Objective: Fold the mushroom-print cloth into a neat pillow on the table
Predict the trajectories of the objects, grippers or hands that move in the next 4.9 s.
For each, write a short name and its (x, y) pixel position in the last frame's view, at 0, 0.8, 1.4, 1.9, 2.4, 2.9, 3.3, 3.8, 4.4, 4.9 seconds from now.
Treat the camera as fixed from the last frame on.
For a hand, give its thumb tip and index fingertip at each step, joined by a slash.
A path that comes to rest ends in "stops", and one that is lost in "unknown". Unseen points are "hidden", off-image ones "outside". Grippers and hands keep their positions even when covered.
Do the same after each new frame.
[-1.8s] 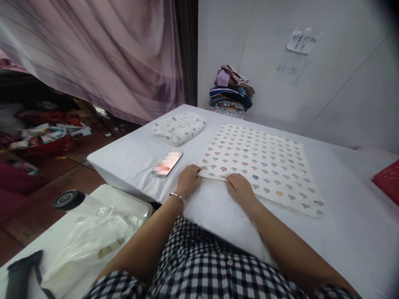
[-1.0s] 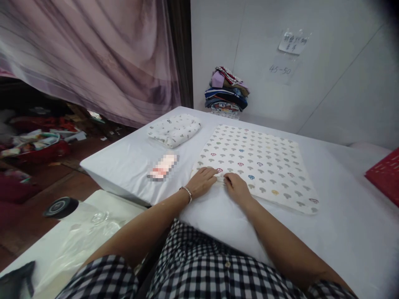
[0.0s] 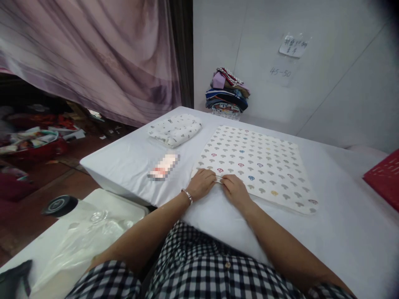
cream mushroom-print cloth: (255, 163) (255, 163) (256, 164) (255, 163) (250, 155) (251, 156) (250, 155) stops
left hand: (215, 181)/(216, 182) (208, 180)/(211, 180) (195, 180)/(198, 181) (195, 176)/(197, 176) (195, 176)/(196, 172) (195, 175)/(195, 173) (195, 175)/(196, 172) (196, 175)/(196, 172) (195, 175)/(196, 172) (192, 176)/(195, 174)
right hand: (224, 184)/(219, 183) (224, 183)/(220, 184) (223, 185)/(218, 183) (223, 184)/(218, 183) (223, 184)/(218, 181) (227, 183)/(221, 179) (267, 194)/(260, 188) (316, 212)/(306, 201) (325, 207)/(324, 203) (311, 196)/(313, 202)

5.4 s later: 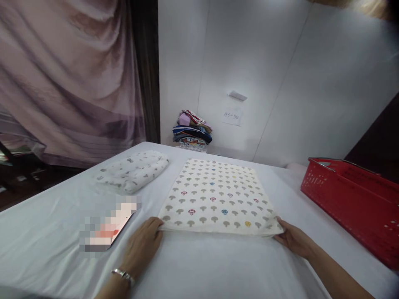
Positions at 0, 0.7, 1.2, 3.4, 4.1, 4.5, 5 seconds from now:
cream mushroom-print cloth: (218, 189) (219, 189) (219, 188) (218, 192) (220, 194) (221, 195) (218, 198)
left hand: (157, 231)/(163, 227) (157, 230)/(161, 225) (158, 228)/(157, 219) (174, 223)/(176, 207) (184, 206)/(181, 197) (194, 187)/(188, 180) (204, 168)/(200, 163)
right hand: (275, 219)/(272, 218) (275, 228)/(282, 233) (276, 227)/(282, 233) (259, 217)/(261, 208) (252, 205)/(255, 198) (235, 197)/(237, 189) (227, 171)/(230, 167)

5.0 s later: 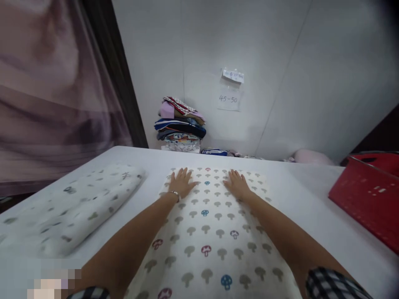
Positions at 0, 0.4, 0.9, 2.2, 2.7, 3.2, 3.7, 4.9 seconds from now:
left hand: (194, 182)/(189, 173) (190, 178)/(183, 171) stops
right hand: (227, 182)/(231, 174) (243, 173)/(243, 170) (262, 176)/(259, 173) (260, 178)/(261, 177) (261, 173)/(262, 172) (263, 173)/(262, 173) (254, 172)/(255, 167) (250, 195)/(254, 186)

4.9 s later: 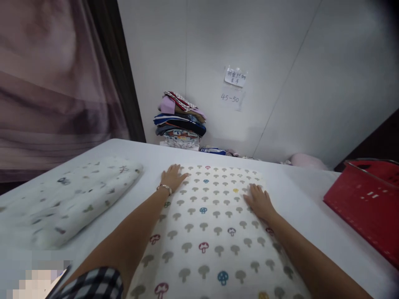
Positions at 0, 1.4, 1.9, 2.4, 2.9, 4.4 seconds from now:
cream mushroom-print cloth: (213, 223) (219, 242) (218, 240) (218, 237) (217, 240) (215, 235)
left hand: (187, 173)/(180, 165) outside/(146, 298) outside outside outside outside
right hand: (247, 195)/(252, 186) outside/(312, 286) outside/(310, 283) outside/(308, 287) outside/(310, 287) outside/(310, 287)

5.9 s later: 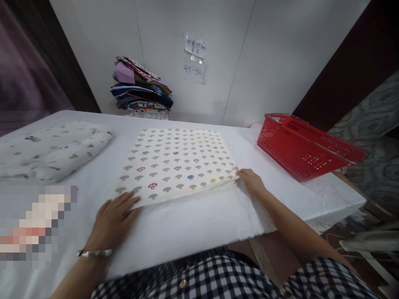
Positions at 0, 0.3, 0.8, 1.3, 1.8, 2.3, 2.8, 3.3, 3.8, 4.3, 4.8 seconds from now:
right hand: (245, 178)/(236, 174) (243, 175)/(238, 174) (244, 177)/(240, 178) (240, 179)/(235, 180) (238, 179)/(236, 182) (237, 178)/(234, 179) (242, 179)/(237, 177) (242, 175)/(236, 173) (240, 179)/(235, 178) (241, 182)/(234, 180) (244, 178)/(239, 175)

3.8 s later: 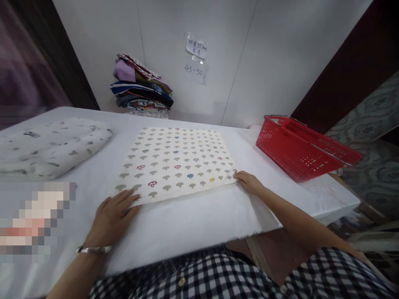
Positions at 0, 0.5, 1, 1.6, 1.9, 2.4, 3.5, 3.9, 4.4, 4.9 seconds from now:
left hand: (135, 205)/(137, 196) (135, 206)/(137, 196) (136, 205)/(139, 196) (131, 209)/(140, 196) (129, 209)/(137, 196) (124, 217)/(134, 202) (143, 195)/(143, 182) (144, 197)/(142, 184) (143, 199)/(141, 184) (144, 179)/(138, 169)
right hand: (239, 179)/(234, 178) (239, 182)/(233, 180) (243, 177)/(238, 175) (246, 182)/(240, 179) (247, 183)/(239, 180) (247, 184)/(240, 183) (224, 175)/(229, 168) (226, 171)/(228, 167) unknown

